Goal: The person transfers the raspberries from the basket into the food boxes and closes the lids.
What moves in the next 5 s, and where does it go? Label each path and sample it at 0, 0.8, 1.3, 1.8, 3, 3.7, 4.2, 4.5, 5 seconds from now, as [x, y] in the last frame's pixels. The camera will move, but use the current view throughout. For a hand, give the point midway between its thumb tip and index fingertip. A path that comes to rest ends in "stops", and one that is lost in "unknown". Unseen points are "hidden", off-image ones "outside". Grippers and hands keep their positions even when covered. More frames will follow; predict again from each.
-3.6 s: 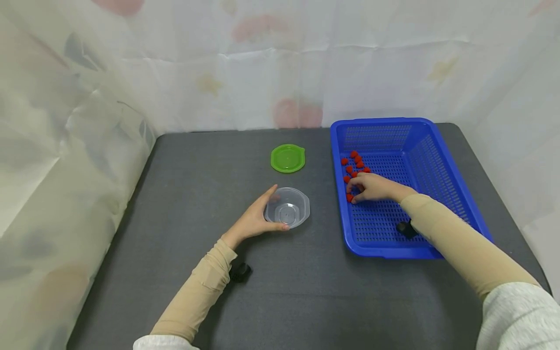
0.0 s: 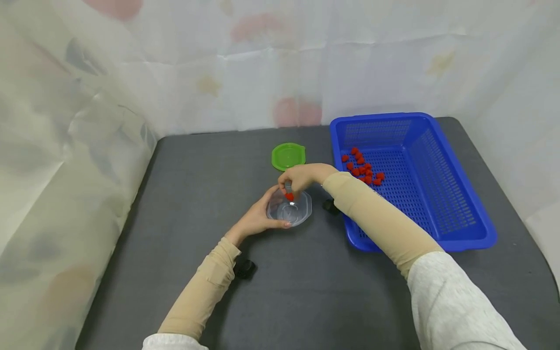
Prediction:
red raspberry: [290, 196] [289, 198] [300, 209] stops
right hand: [284, 197] [283, 199] [283, 199] [282, 197] [334, 172] [357, 172] [357, 179] stops

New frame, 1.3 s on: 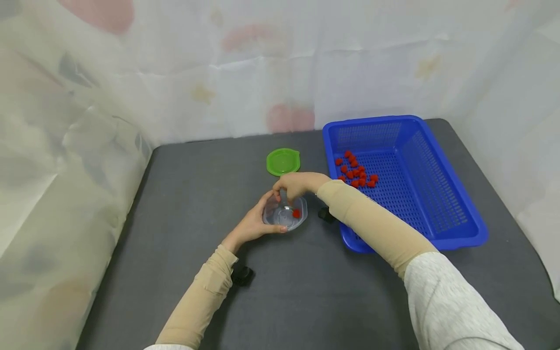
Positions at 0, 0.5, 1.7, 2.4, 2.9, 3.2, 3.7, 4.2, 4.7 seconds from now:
right hand: [278, 204] [277, 202] [327, 175] [351, 174] [351, 181] stops

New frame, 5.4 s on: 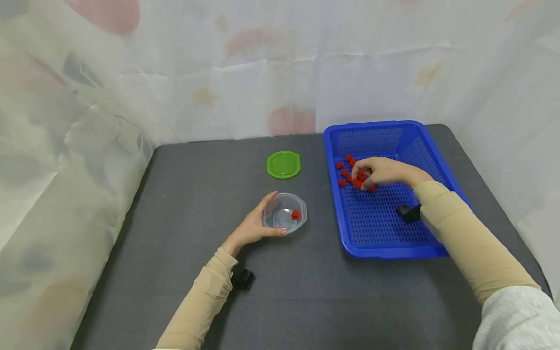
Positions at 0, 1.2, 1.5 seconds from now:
red raspberry: [357, 183] [325, 176] [312, 177]
right hand: [353, 185] [320, 178] [307, 179]

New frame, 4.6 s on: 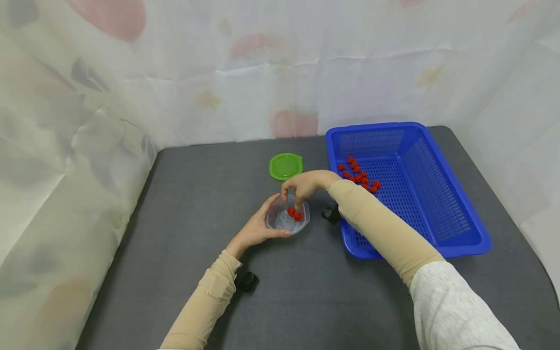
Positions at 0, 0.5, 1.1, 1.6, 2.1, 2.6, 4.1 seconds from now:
right hand: [284, 205] [296, 189] [330, 171] [351, 174] [355, 186] [360, 191] [356, 187]

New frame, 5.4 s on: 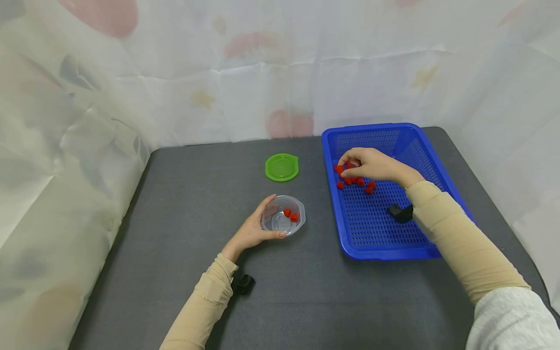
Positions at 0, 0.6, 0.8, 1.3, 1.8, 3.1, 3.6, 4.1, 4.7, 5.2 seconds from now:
red raspberry: [339, 169] [320, 170] [313, 172] [298, 179] [287, 186] [277, 228] stops
right hand: [335, 172] [315, 172] [308, 174] [293, 181] [282, 189] [277, 205] [275, 201] [287, 184] [328, 165] [345, 166]

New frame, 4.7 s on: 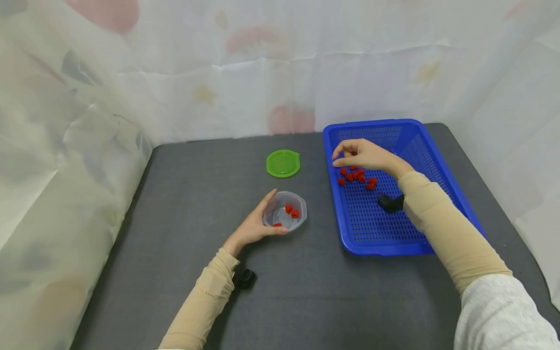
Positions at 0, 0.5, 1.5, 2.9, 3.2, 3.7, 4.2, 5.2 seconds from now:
red raspberry: [362, 179] [362, 179] [362, 179] [362, 181] [363, 180] [360, 172] [354, 163] [312, 162]
right hand: [329, 162] [346, 163] [358, 177] [357, 182] [358, 181] [355, 174] [350, 164] [305, 164]

